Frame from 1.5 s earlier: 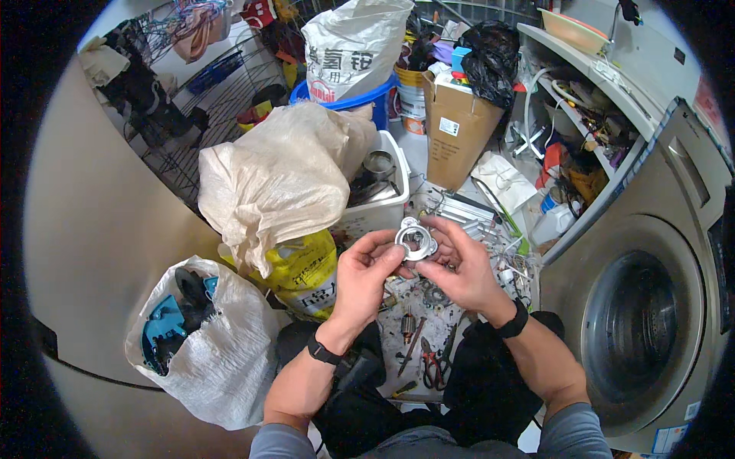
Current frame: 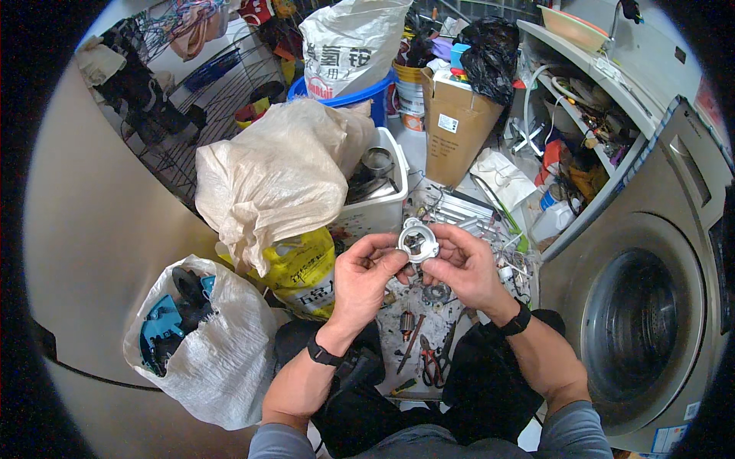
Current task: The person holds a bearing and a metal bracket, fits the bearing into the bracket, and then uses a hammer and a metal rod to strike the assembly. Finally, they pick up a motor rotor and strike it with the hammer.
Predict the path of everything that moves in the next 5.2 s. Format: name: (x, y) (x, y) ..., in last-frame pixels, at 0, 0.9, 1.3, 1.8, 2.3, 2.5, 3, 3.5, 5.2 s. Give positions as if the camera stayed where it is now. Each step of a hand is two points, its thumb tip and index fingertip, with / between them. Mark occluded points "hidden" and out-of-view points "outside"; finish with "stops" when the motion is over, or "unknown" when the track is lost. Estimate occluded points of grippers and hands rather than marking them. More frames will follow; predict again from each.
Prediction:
left hand: (402, 255)/(403, 239) (400, 251)/(401, 245) (406, 256)/(400, 242) (421, 270)/(409, 254) (417, 262)/(411, 253) (416, 261)/(412, 254) (409, 251)/(411, 251) (399, 248)/(407, 239) (391, 247)/(407, 240)
right hand: (426, 266)/(421, 233) (423, 265)/(422, 234) (428, 264)/(423, 232) (434, 253)/(424, 238) (435, 251)/(437, 241) (435, 249)/(443, 250) (433, 249)/(439, 257) (437, 249)/(425, 255) (437, 259)/(422, 253)

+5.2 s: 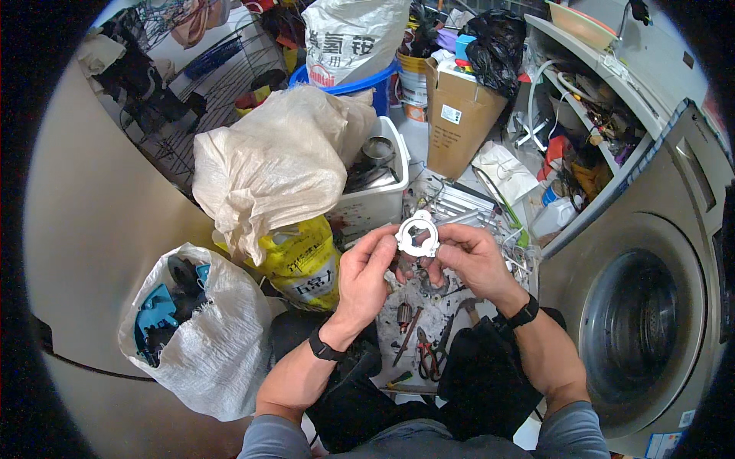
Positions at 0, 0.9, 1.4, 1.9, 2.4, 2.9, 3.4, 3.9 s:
silver ring-shaped metal bracket: (418, 235) (417, 237) (421, 246) (423, 243) (426, 238) (437, 236) (432, 249) (418, 244)
left hand: (390, 237)/(407, 231) (416, 251)/(413, 236) (419, 262)/(419, 253) (420, 262)/(424, 258) (426, 271)/(427, 258) (425, 263)/(418, 228) (433, 275)/(418, 230) (427, 268)/(404, 227)
right hand: (437, 251)/(422, 244) (429, 258)/(431, 237) (427, 275)/(425, 226) (429, 264)/(422, 224) (434, 249)/(428, 223) (462, 217)/(424, 233) (462, 221)/(423, 244) (455, 239)/(444, 222)

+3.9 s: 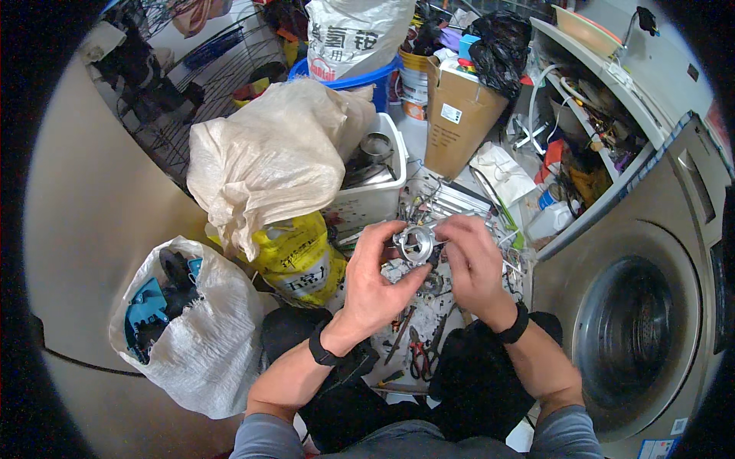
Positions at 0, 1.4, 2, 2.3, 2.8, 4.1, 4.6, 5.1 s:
silver ring-shaped metal bracket: (416, 244) (440, 246) (442, 239) (445, 246) (436, 250) (433, 240) (431, 278) (429, 301)
left hand: (424, 269)/(403, 227) (435, 273)/(438, 226) (439, 265)/(437, 219) (439, 275)/(441, 226) (430, 281)/(433, 227) (387, 198)/(382, 187) (364, 218)/(357, 208) (383, 226)/(377, 212)
right hand: (453, 240)/(443, 223) (452, 274)/(432, 249) (454, 266)/(453, 225) (451, 268)/(454, 230) (441, 273)/(443, 237) (431, 257)/(440, 226) (423, 346)/(432, 336) (423, 335)/(431, 320)

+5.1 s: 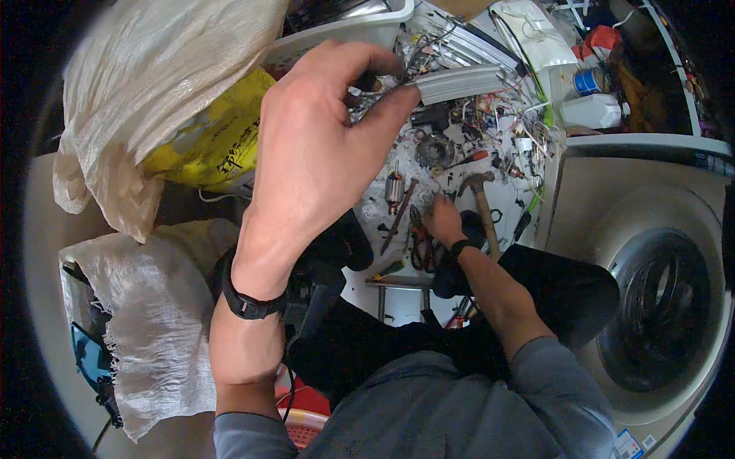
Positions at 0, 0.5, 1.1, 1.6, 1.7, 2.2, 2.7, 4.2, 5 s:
silver ring-shaped metal bracket: (442, 184) (433, 192) (433, 192) (419, 190) (429, 177) (428, 135) (411, 105) (400, 138) hidden
left hand: (399, 96)/(384, 65) (408, 105)/(397, 74) (395, 99)/(386, 73) (320, 74)/(312, 69) (338, 61)/(331, 62) (393, 112)/(377, 89) (402, 116)/(393, 86) (395, 136)/(389, 125) (325, 151)/(324, 148)
right hand: (427, 215)/(436, 197) (426, 206)/(425, 189) (432, 209)/(429, 190) (421, 204)/(422, 185) (424, 183)/(429, 165) (433, 137)/(411, 114) (442, 114)/(410, 92) (478, 116)/(490, 98) (501, 186)/(501, 162)

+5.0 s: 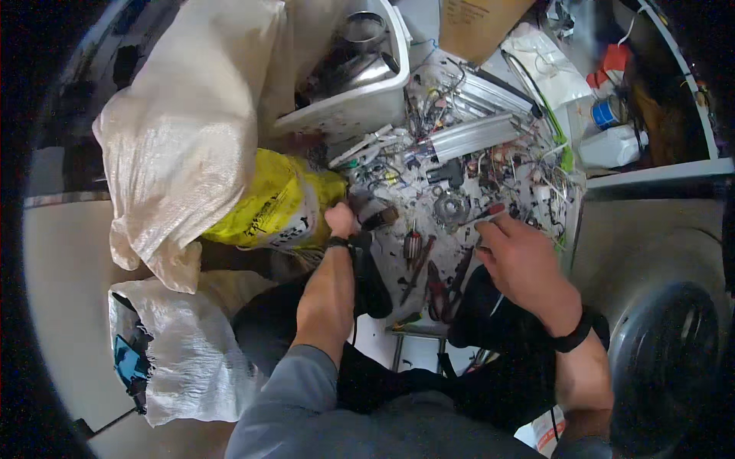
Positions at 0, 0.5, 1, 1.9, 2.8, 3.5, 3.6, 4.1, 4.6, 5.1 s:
motor rotor with copper windings: (412, 247) (419, 242) (434, 235) (502, 161) (403, 233) (408, 251) (407, 249) (408, 227) (391, 224) (417, 201)
left hand: (355, 208)/(355, 205) (428, 249)/(408, 244) (434, 226)/(432, 219) (455, 135)/(466, 75) (449, 251)/(400, 109) (468, 258)/(418, 127) (467, 251)/(414, 124) (464, 239)/(417, 126) (397, 141)/(408, 125) (424, 154)/(412, 116)
right hand: (489, 256)/(488, 233) (499, 256)/(499, 236) (501, 237)/(507, 221) (515, 212)/(501, 181) (437, 240)/(439, 192) (429, 249)/(432, 216) (428, 250)/(431, 214) (429, 251)/(431, 221) (427, 259)/(429, 218) (447, 237)/(455, 221)

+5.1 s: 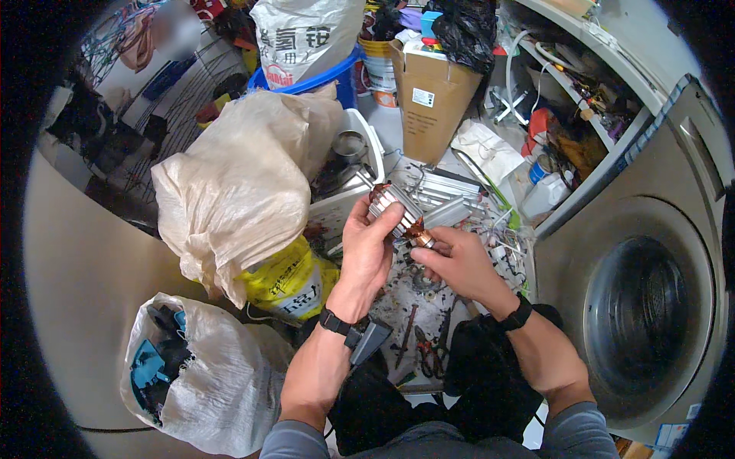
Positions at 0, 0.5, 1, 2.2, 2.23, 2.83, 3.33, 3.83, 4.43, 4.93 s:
motor rotor with copper windings: (396, 212) (402, 218) (401, 210) (383, 230) (381, 229) (385, 242) (402, 245) (414, 248) (427, 255) (442, 269)
claw hammer with wooden handle: hidden hidden hidden (476, 306) (476, 306) (478, 334) (466, 315) (489, 291) (522, 287) (546, 309)
left hand: (396, 205)/(388, 190) (392, 204)/(396, 199) (404, 211)/(396, 186) (383, 204)/(389, 202) (380, 200)/(386, 201) (388, 223)/(388, 218) (409, 243)/(406, 227) (434, 261)/(427, 240) (438, 266)/(430, 240) (454, 281)/(446, 256)
right hand: (415, 252)/(419, 248) (420, 252)/(424, 241) (421, 247)/(419, 243) (510, 228)/(508, 214) (518, 232)/(515, 220) (490, 374)/(493, 365) (470, 327)/(474, 318) (485, 305)/(491, 293) (513, 326)/(520, 301) (530, 347)/(546, 324)

